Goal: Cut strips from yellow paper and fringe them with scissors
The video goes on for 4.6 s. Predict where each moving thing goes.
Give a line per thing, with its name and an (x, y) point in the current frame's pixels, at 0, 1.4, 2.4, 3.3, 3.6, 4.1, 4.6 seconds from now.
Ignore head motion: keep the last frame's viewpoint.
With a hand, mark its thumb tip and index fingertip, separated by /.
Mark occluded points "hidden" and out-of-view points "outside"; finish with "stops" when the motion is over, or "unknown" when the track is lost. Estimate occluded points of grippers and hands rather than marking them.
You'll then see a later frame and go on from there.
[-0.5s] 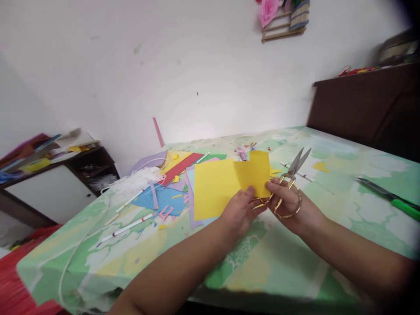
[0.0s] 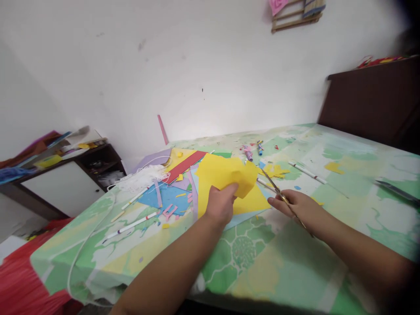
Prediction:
gold-handled scissors: (280, 194) (272, 200) (284, 194) (320, 162) (356, 157) (288, 181) (305, 178)
yellow paper sheet: (231, 173) (230, 175) (234, 183) (249, 198) (246, 203) (259, 213) (263, 208)
thin yellow paper scrap: hidden hidden hidden hidden (345, 184) (353, 188) (353, 188)
left hand: (240, 182)/(235, 172) (233, 182)/(233, 178) (236, 189)/(236, 182) (249, 199)/(250, 199) (248, 207)/(251, 195) (260, 205)/(260, 205) (269, 220)/(269, 216)
right hand: (266, 198)/(279, 208) (261, 209)/(280, 220) (271, 193)/(276, 206) (319, 173)/(324, 175) (351, 166)/(362, 164) (269, 191)/(268, 192) (278, 186)/(281, 186)

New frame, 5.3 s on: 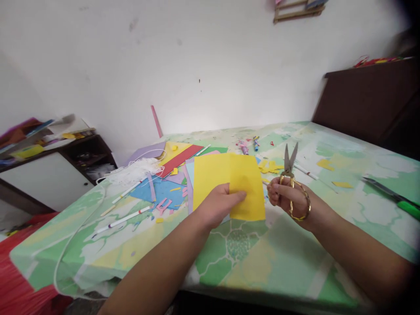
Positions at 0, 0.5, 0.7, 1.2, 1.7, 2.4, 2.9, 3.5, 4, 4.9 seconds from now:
gold-handled scissors: (289, 179) (276, 195) (272, 196) (291, 181) (299, 179) (281, 193) (284, 192) (285, 191) (283, 190) (309, 172)
yellow paper sheet: (246, 187) (218, 164) (215, 160) (258, 201) (257, 166) (275, 152) (279, 145) (284, 144) (280, 144) (271, 178)
left hand: (251, 193)/(250, 193) (225, 169)/(224, 162) (225, 171)/(224, 159) (256, 207)/(256, 204) (246, 176)/(247, 175) (265, 168)/(262, 165) (268, 163)/(265, 163) (271, 160)/(268, 159) (275, 160)/(272, 159) (252, 171)/(246, 172)
right hand: (270, 184)/(274, 188) (261, 200)/(271, 207) (259, 202)/(272, 208) (268, 191)/(263, 185) (272, 185)/(273, 190) (265, 197)/(269, 205) (268, 195)/(274, 206) (271, 194)/(274, 207) (266, 197)/(270, 206) (282, 177)/(290, 178)

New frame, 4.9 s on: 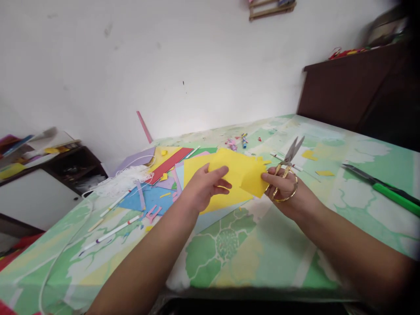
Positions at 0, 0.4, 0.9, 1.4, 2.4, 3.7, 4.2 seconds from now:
gold-handled scissors: (286, 166) (283, 168) (252, 200) (250, 202) (247, 203) (252, 205) (264, 197)
yellow paper sheet: (253, 175) (249, 170) (210, 148) (223, 166) (228, 161) (230, 159) (252, 148)
yellow paper half piece: (224, 163) (216, 166) hidden hidden hidden hidden hidden
left hand: (232, 170)/(229, 171) (246, 174)/(245, 181) (213, 160)/(213, 168) (226, 171)/(228, 183) (215, 166)/(218, 173) (227, 177)/(225, 190) (248, 163)/(245, 173)
right hand: (262, 173)/(270, 174) (261, 173)/(269, 176) (237, 206)/(256, 213) (236, 208)/(251, 215) (234, 212)/(253, 218) (239, 208)/(251, 218) (248, 196)/(255, 210)

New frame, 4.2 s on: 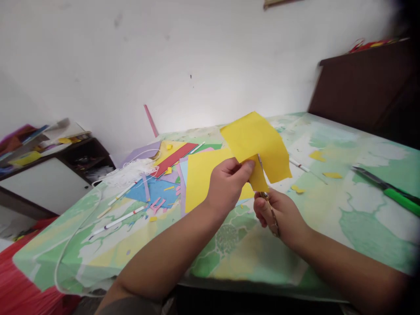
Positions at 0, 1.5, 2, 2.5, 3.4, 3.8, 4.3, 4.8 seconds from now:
gold-handled scissors: (266, 196) (328, 157) (266, 174) (267, 181) (269, 179) (268, 181) (249, 200) (249, 201)
yellow paper sheet: (257, 146) (292, 168) (297, 182) stops
small yellow paper rectangle: hidden (245, 183) (240, 182) (244, 192) (238, 193) (241, 198) (234, 187) (236, 188)
left hand: (252, 162)/(248, 171) (248, 172)/(250, 176) (233, 173)/(231, 176) (242, 184)/(247, 187) (238, 193)/(234, 197) (251, 197)/(248, 200) (236, 181)/(237, 180) (240, 184)/(237, 185)
right hand: (251, 194)/(257, 208) (295, 167)/(306, 172) (248, 180)/(254, 185) (251, 195)/(258, 195) (247, 188)/(254, 190) (248, 192)/(254, 194) (234, 204)/(242, 204) (231, 202)/(242, 203)

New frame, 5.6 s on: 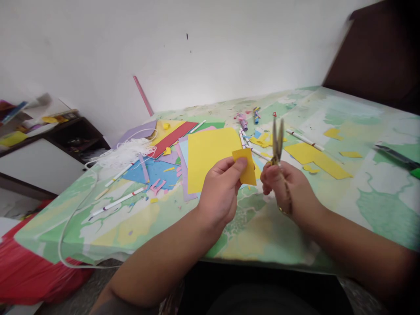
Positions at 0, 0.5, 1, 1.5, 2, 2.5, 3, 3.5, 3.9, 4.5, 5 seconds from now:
gold-handled scissors: (277, 162) (285, 159) (308, 151) (297, 156) (265, 179) (265, 180) (265, 182) (266, 183) (266, 181) (277, 170) (267, 177)
small yellow paper rectangle: (245, 166) (246, 174) (255, 177) (268, 182) (244, 166) (249, 167) (251, 168) (253, 168) (254, 167) (238, 168) (242, 172)
left hand: (247, 158)/(247, 161) (252, 167)/(246, 167) (254, 168)/(274, 178) (270, 177)/(266, 180) (245, 160)/(243, 165) (249, 162)/(246, 164) (252, 165)/(247, 167) (251, 165)/(245, 169) (253, 165)/(246, 169) (241, 164)/(236, 162) (249, 163)/(249, 168)
right hand: (264, 164)/(265, 181) (256, 171)/(263, 171) (266, 167)/(279, 165) (267, 168)/(274, 166) (246, 183)/(255, 185) (245, 185)/(253, 184) (243, 188)/(251, 185) (245, 188)/(257, 191) (243, 187)/(257, 193) (257, 174)/(264, 178) (252, 187)/(272, 191)

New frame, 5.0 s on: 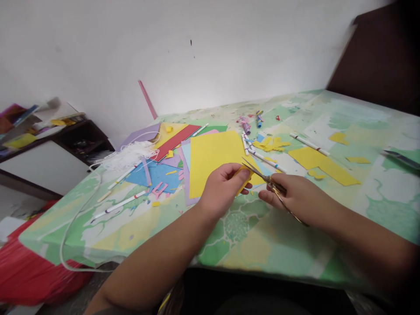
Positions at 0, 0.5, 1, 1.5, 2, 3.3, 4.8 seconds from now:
left hand: (252, 169)/(253, 174) (254, 175)/(255, 175) (253, 181)/(257, 182) (254, 177)/(257, 182) (256, 173)/(258, 181) (254, 171)/(254, 181) (252, 172)/(252, 179)
right hand: (256, 193)/(276, 197) (257, 200)/(277, 201) (256, 206)/(275, 204) (257, 205)/(281, 206) (254, 204)/(280, 206) (256, 204)/(281, 206) (256, 204)/(277, 204)

